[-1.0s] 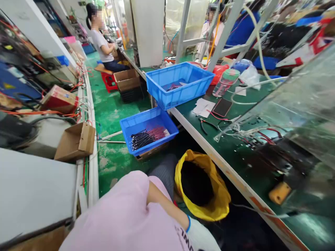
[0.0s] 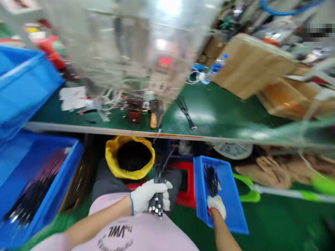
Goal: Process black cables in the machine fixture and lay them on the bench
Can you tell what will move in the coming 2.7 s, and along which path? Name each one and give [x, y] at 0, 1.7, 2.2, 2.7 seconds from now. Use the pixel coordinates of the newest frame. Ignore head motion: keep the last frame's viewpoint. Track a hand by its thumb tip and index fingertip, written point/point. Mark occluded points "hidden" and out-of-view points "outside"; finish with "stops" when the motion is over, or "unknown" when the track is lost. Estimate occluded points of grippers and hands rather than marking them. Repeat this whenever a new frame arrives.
bundle of black cables: [159, 192] [214, 173] [210, 183] [210, 178]
thick bundle of black cables: [211, 181] outside outside [204, 202]
left hand: [167, 186]/[169, 185] [233, 193]/[232, 193] [239, 211]/[231, 206] [203, 189]/[202, 193]
right hand: [211, 193]/[209, 195] outside outside [224, 198]/[219, 189]

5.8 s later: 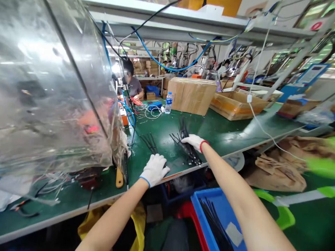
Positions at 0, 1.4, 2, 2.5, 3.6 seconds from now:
few loose black cables: [152, 148] [143, 169] [166, 158] [164, 145] [167, 153]
left hand: [170, 168]/[168, 165] [145, 151]/[142, 150] [168, 148]/[164, 148] [166, 137]/[165, 132] [169, 144]/[167, 143]
right hand: [182, 141]/[184, 140] [165, 146]/[166, 146] [170, 150]/[171, 149] [171, 139]/[170, 138] [169, 146]/[170, 145]

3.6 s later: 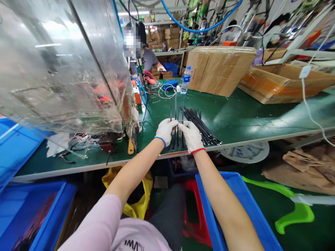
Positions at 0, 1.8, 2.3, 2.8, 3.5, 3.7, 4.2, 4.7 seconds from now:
thick bundle of black cables: [202, 128] [202, 128] [175, 133] [177, 130] [174, 132] stops
few loose black cables: [176, 129] hidden [139, 141] stops

